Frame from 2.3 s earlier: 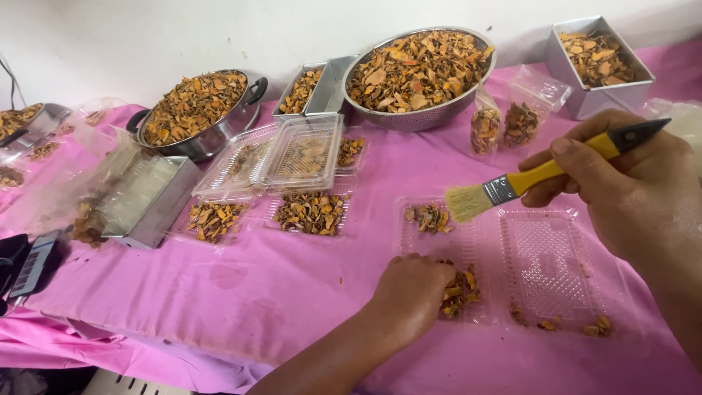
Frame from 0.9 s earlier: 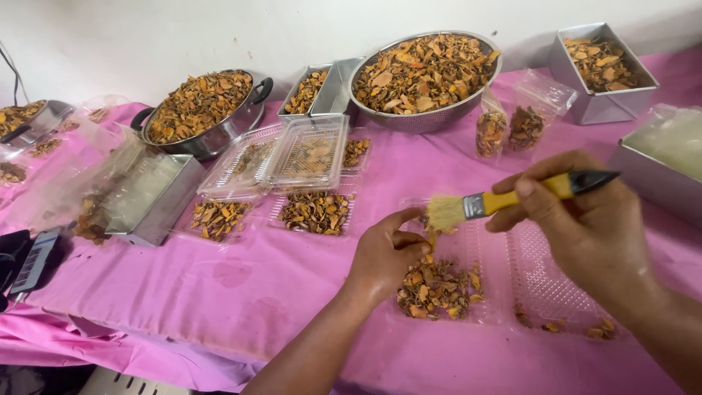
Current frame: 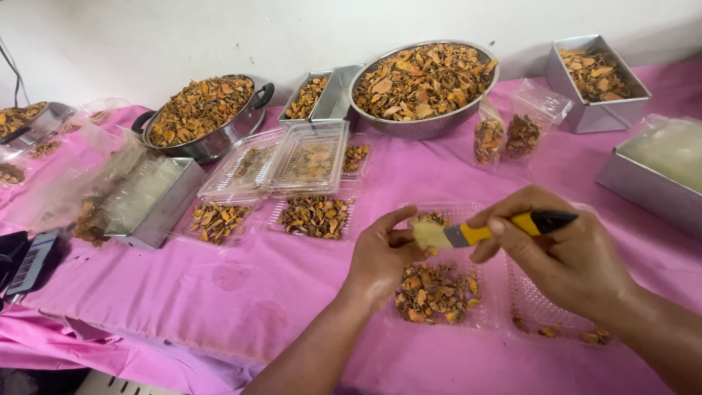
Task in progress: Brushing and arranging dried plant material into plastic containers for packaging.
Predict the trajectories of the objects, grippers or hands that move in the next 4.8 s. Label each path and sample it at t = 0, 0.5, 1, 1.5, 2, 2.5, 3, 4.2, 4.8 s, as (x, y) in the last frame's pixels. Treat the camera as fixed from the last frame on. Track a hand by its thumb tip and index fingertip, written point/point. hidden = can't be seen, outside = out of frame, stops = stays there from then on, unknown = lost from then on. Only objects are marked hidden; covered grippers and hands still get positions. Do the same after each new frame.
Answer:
yellow-handled paintbrush: (494, 229) (533, 192) (511, 219) (508, 221) (526, 204) (591, 169) (535, 176) (499, 173) (485, 187)
left hand: (426, 248)/(416, 211) (424, 242)/(418, 209) (426, 254)/(424, 213) (417, 242)/(399, 195) (423, 250)/(410, 204) (419, 215)/(440, 197) (440, 213)/(450, 206) (443, 244)/(458, 243) (447, 277)/(461, 269)
right hand: (490, 226)/(478, 223) (537, 184)/(538, 180) (517, 196)/(513, 210) (512, 226)/(506, 210) (526, 189)/(530, 195) (605, 143)/(605, 152) (532, 170)/(523, 172) (493, 178)/(492, 167) (484, 189)/(478, 179)

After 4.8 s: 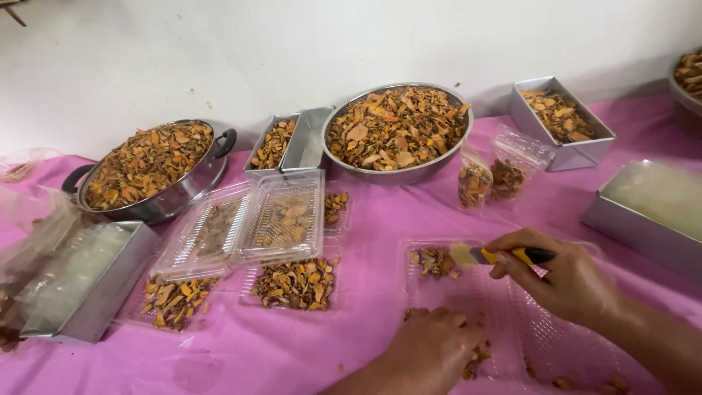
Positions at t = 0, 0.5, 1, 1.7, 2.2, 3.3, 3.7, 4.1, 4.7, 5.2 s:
yellow-handled paintbrush: (500, 256) (533, 273) (547, 280) (546, 286) (546, 289) (544, 291) (541, 310) (534, 298) (538, 322) (553, 288)
dried reddish-orange slice: hidden hidden hidden hidden hidden (432, 321) (440, 326) (439, 321) (439, 310) (441, 305)
left hand: (467, 355)/(479, 343) (446, 312)/(462, 305) (397, 317)/(426, 318) (400, 339)/(416, 352) (420, 367)/(425, 342) (426, 324)/(434, 322) (440, 331)/(443, 328) (438, 327)/(439, 319) (435, 319)/(443, 307) (443, 305)/(443, 300)
right hand: (500, 260)/(490, 247) (537, 266)/(531, 261) (541, 270)/(527, 266) (544, 278)/(534, 273) (546, 280)/(532, 276) (550, 281)/(544, 282) (548, 291)/(541, 296) (551, 288)/(539, 286) (550, 313)/(534, 309) (579, 269)/(567, 268)

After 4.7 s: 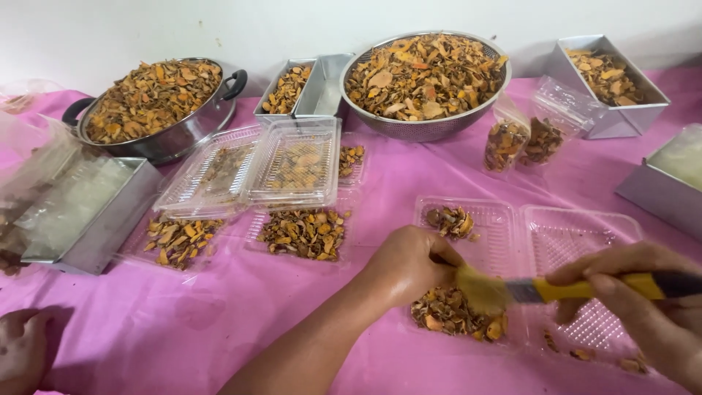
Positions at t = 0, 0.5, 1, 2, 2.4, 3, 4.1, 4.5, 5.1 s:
yellow-handled paintbrush: (581, 289) (593, 257) (590, 250) (584, 278) (574, 262) (571, 267) (584, 265) (590, 265) (598, 266)
dried reddish-orange slice: (462, 271) (464, 267) (465, 270) (455, 244) hidden hidden hidden hidden hidden
left hand: (456, 280)/(466, 268) (467, 266)/(466, 262) (470, 271)/(466, 266) (454, 242)/(458, 237) (434, 225)/(445, 203) (435, 211)/(414, 196) (472, 329)/(483, 339) (443, 319)/(500, 326) (460, 290)/(477, 268)
right hand: (598, 280)/(578, 274) (630, 238)/(613, 237) (644, 238)/(620, 230) (590, 287)/(568, 265) (575, 267)/(560, 250) (570, 272)/(553, 252) (585, 267)/(570, 252) (588, 265)/(573, 254) (605, 259)/(594, 252)

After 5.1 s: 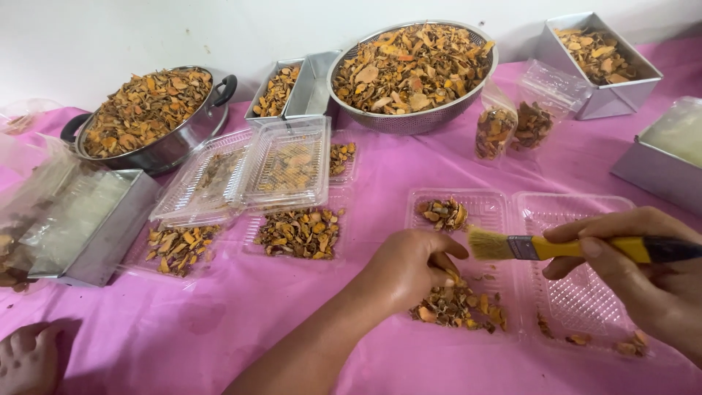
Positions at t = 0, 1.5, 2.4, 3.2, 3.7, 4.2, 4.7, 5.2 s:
yellow-handled paintbrush: (581, 248) (593, 224) (550, 232) (546, 234) (546, 237) stops
thin dried brown-orange slice: (457, 281) (460, 248) hidden hidden hidden hidden hidden hidden
left hand: (451, 280)/(467, 257) (453, 253)/(461, 221) (421, 216)/(437, 182) (407, 317)/(411, 310) (404, 321)/(414, 338) (463, 296)/(478, 300) (470, 320)/(483, 331) (416, 299)/(471, 314)
right hand: (588, 241)/(577, 235) (635, 205)/(620, 208) (553, 237)/(544, 226) (547, 234)/(538, 228) (549, 238)/(538, 230) (543, 243)/(534, 232) stops

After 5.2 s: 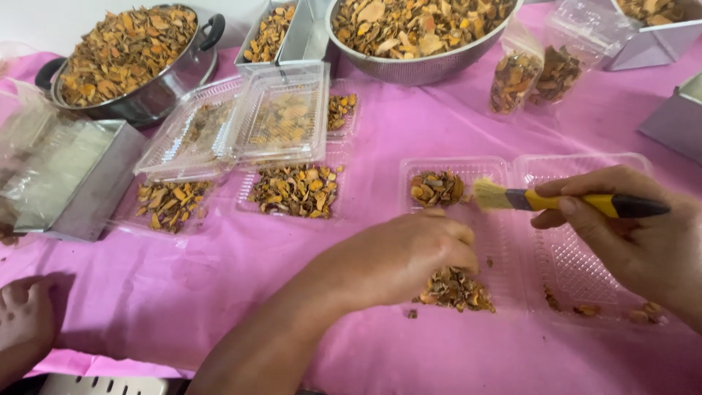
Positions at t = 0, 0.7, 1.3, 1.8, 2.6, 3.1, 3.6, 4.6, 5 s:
yellow-handled paintbrush: (567, 202) (544, 215) (550, 217) (552, 219) (555, 215) (569, 212) (590, 218) (563, 237) (584, 213)
dried pale orange slice: hidden hidden hidden hidden hidden hidden (435, 264) (448, 244) (452, 235)
left hand: (420, 262)/(479, 278) (417, 327)/(402, 340) (418, 321)/(418, 314) (404, 288)/(446, 269) (422, 298)/(441, 302) (438, 278)/(469, 248) (423, 261)/(438, 222) (443, 248)/(442, 202) (448, 240)/(449, 201)
right hand: (566, 201)/(554, 194) (542, 223)/(534, 208) (545, 229)/(538, 208) (547, 233)/(538, 213) (547, 227)/(540, 209) (560, 222)/(556, 204) (588, 213)/(570, 212) (582, 203)/(575, 217) (605, 183)/(595, 199)

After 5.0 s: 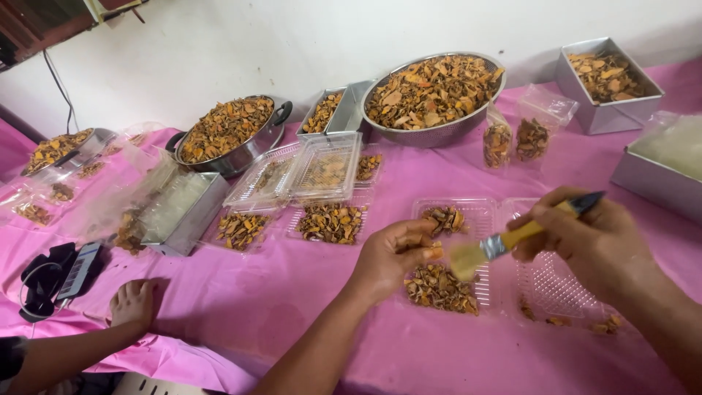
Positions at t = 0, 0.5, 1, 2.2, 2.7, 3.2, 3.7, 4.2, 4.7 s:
yellow-handled paintbrush: (525, 233) (520, 223) (509, 258) (546, 206) (558, 199) (536, 217) (525, 226) stops
dried pale orange slice: (435, 250) (431, 258) hidden (426, 237) hidden hidden hidden hidden hidden
left hand: (432, 254)/(434, 226) (429, 261)/(424, 218) (429, 264)/(414, 219) (424, 240)/(407, 202) (434, 202)/(444, 189) (438, 260)/(438, 253) (400, 266)/(448, 237) (416, 279)/(471, 281) (437, 288)/(470, 283)
right hand: (536, 211)/(532, 222) (540, 217)/(533, 215) (515, 253)/(499, 254) (553, 197)/(553, 204) (561, 186)/(565, 195) (535, 206)/(538, 212) (519, 217)/(519, 221) stops

